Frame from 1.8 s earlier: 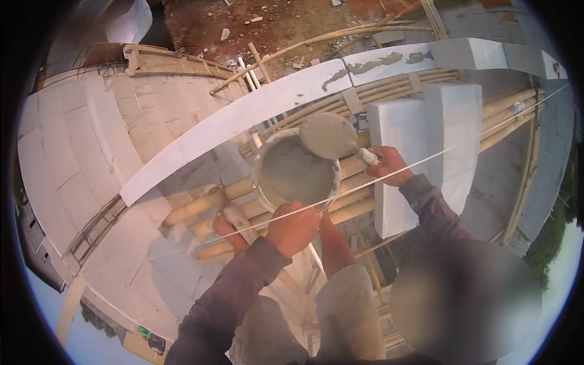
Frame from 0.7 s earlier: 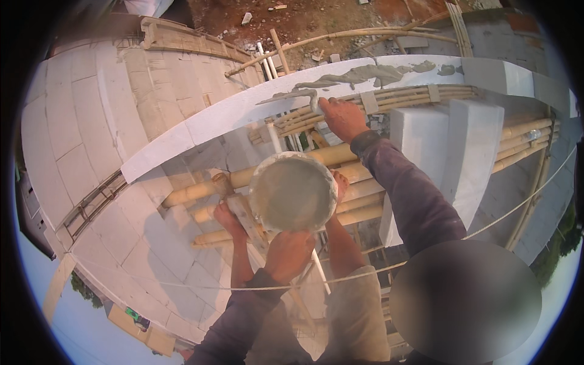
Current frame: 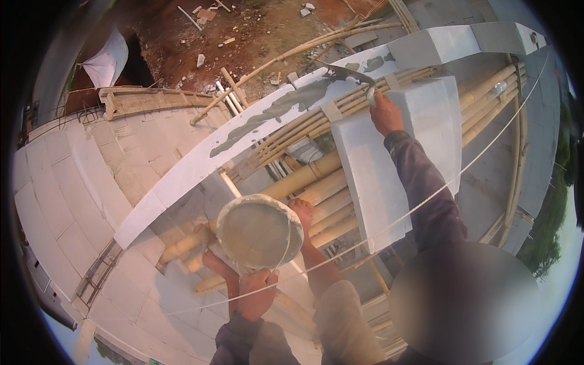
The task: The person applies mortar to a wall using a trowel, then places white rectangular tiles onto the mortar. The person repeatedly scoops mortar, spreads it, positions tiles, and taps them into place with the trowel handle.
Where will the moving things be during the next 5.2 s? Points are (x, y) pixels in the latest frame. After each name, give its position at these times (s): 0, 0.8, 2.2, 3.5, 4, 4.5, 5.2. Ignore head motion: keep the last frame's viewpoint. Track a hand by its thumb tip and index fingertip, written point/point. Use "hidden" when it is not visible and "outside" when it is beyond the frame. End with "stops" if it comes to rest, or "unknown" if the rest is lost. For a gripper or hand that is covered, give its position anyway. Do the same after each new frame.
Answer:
round mortar bucket: (258, 234) (265, 230) (302, 187) (267, 227) (271, 237) (257, 239) (195, 242)
round-bladed trowel: (351, 76) (374, 68) (355, 160) (370, 69) (351, 81) (329, 93) (237, 215)
left hand: (278, 272)/(268, 284) (284, 268)/(275, 278) (325, 236)/(319, 240) (289, 270)/(277, 279) (290, 281)/(280, 291) (276, 284)/(269, 292) (205, 298)/(203, 300)
right hand: (373, 108)/(376, 99) (336, 93)/(343, 94) (379, 192)/(382, 182) (360, 87)/(362, 93) (340, 98)/(345, 104) (325, 117)/(329, 124) (262, 248)/(266, 237)

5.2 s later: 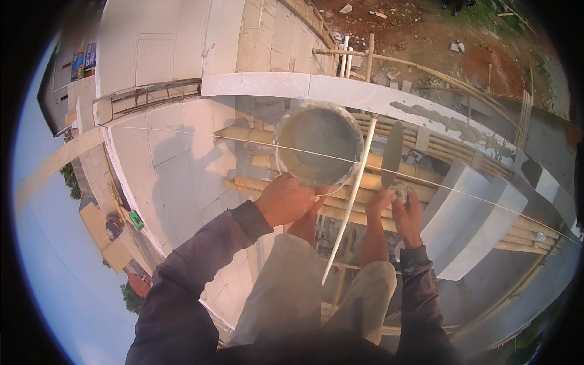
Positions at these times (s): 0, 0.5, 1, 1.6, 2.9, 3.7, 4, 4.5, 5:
round mortar bucket: (318, 146) (265, 173) (262, 193) (264, 188) stops
round-bladed trowel: (393, 161) (294, 181) (280, 197) (293, 202) hidden hidden hidden hidden hidden
white rectangular block: (452, 214) (452, 214) (452, 214) (452, 214) (446, 214) (439, 221) (455, 231) (451, 226) (481, 176)
left hand: (314, 199)/(303, 200) (261, 213)/(254, 212) (258, 230)/(252, 231) (250, 236)/(250, 237) (466, 164)/(463, 150) (467, 185)/(478, 163) (457, 188)/(473, 198) (441, 179)/(458, 180) (373, 138)/(407, 98)
right hand: (393, 197)/(396, 191) (312, 190)/(316, 183) (291, 214)/(293, 215) (305, 210)/(307, 207) (409, 261)/(401, 259) (395, 253)/(393, 256) (407, 260)/(419, 263) (410, 266)/(435, 258) (496, 204)/(506, 172)

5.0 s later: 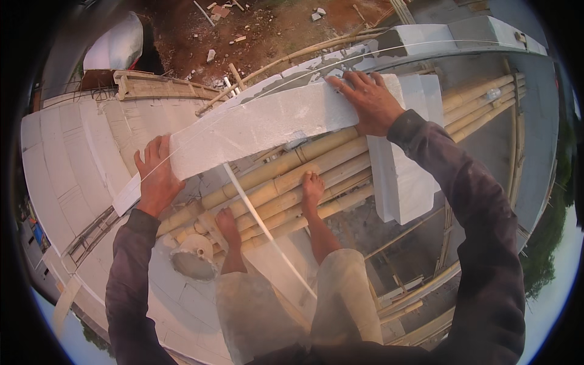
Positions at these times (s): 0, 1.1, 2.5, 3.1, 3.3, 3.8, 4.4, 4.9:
white rectangular block: (269, 120) (287, 82) (295, 87) (295, 81) (295, 83) (295, 82) (296, 78) (316, 70)
left hand: (180, 179)/(167, 134) (211, 132)/(199, 95) (220, 126)/(210, 91) (225, 122)/(212, 86) (225, 122)/(213, 86) (226, 122)/(213, 87) (227, 128)/(213, 90) (258, 122)/(255, 78)
right hand: (364, 116)/(332, 79) (362, 57)/(338, 34) (376, 57)/(346, 30) (378, 62)/(358, 33) (363, 60)/(349, 33) (365, 56)/(348, 32) (368, 57)/(352, 31) (384, 201)/(384, 199)

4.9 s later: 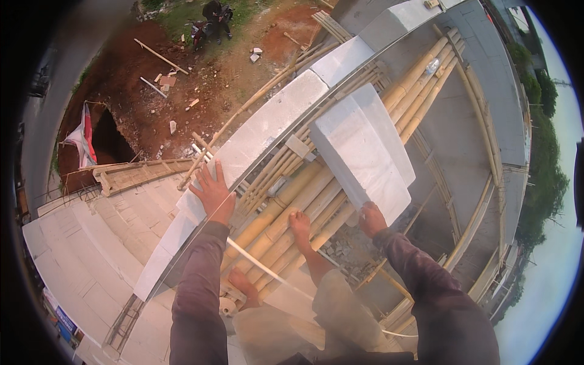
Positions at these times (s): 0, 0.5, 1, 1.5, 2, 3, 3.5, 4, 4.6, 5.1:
white rectangular block: (262, 132) (252, 140) (252, 140) (252, 140) (252, 140) (258, 131) (258, 134) (248, 146) (240, 148) (240, 148)
wooden-handled hammer: (433, 4) (433, 4) (433, 4) (433, 4) (436, 4) (326, 99) (325, 104) (315, 179) (262, 208) (259, 178)
left hand: (233, 194)/(215, 160) (246, 263)/(231, 238) (249, 232)/(231, 209) (255, 310)/(233, 306) (251, 313)/(232, 309) (231, 189)/(210, 156) (233, 183)/(214, 148) (184, 231)/(166, 224) (219, 204)/(207, 195) (217, 200)/(203, 188)
right hand: (361, 216)/(360, 215) (356, 293)/(365, 287) (421, 64)/(425, 62) (416, 5)/(425, 0) (418, 7)/(424, 4) (332, 129)/(338, 126) (328, 135)/(335, 132) (310, 211)/(314, 201) (255, 218)/(257, 221) (253, 178)/(249, 181)

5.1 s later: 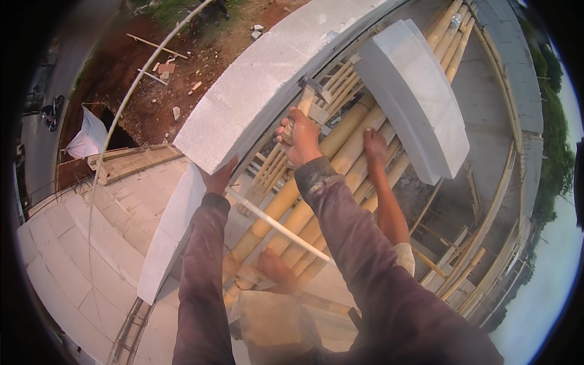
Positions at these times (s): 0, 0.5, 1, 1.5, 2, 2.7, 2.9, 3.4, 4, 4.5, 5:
white rectangular block: (269, 78) (273, 72) (277, 67) (277, 72) (258, 93) (254, 107) (250, 115) (270, 64) (302, 44) (295, 49) (294, 59)
wooden-handled hammer: (305, 103) (336, 77) (363, 76) (389, 7) (154, 140) (157, 213) (157, 215) (249, 135) (382, 3) (373, 13) hidden
left hand: (235, 162)/(216, 148) (236, 160)/(211, 150) (238, 161)/(224, 151) (237, 160)/(214, 148) (247, 145)/(215, 133) (253, 146)/(230, 130) (252, 144)/(227, 128) (229, 192)/(208, 178) (324, 53)/(315, 17) (318, 57)/(309, 22) (317, 62)/(304, 28)
right hand: (293, 108)/(287, 115) (320, 81)/(316, 82) (344, 89)/(345, 93) (388, 37)/(400, 34) (234, 106)/(185, 104) (170, 180)/(172, 174) (173, 181)/(171, 175) (326, 156)/(313, 131) (381, 53)/(385, 41) (372, 62)/(375, 52) outside

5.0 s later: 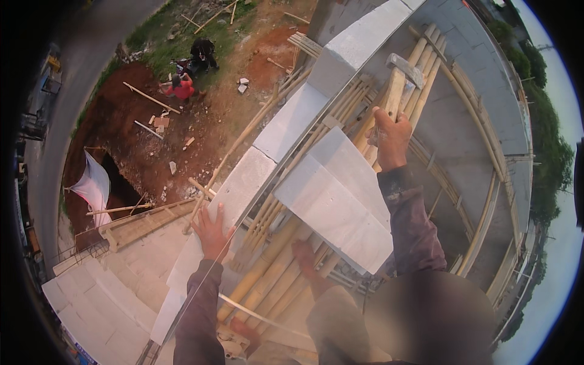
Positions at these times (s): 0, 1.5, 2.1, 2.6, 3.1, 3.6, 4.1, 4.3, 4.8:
round mortar bucket: (231, 360) (231, 360) (231, 360) (229, 364) (232, 333) (242, 302) (245, 291) (250, 283) (261, 267)
round-bladed trowel: hidden (224, 364) (231, 358) (228, 360) (234, 343) (248, 299) (263, 291) (266, 281) (285, 266)
wooden-handled hammer: (395, 89) (365, 40) stops
left hand: (234, 228)/(221, 203) outside outside outside (231, 354)/(237, 360) (250, 324)/(255, 333) (253, 310)/(257, 321) (256, 303)/(260, 314) (264, 290)/(267, 299)
right hand: (375, 112)/(379, 116) (226, 324)/(229, 320) (246, 347)/(248, 344) (243, 358)/(246, 356) (259, 342)/(265, 334) (269, 309)/(278, 300) (283, 305)/(292, 297) (285, 302)/(294, 294) (305, 290)/(311, 282)

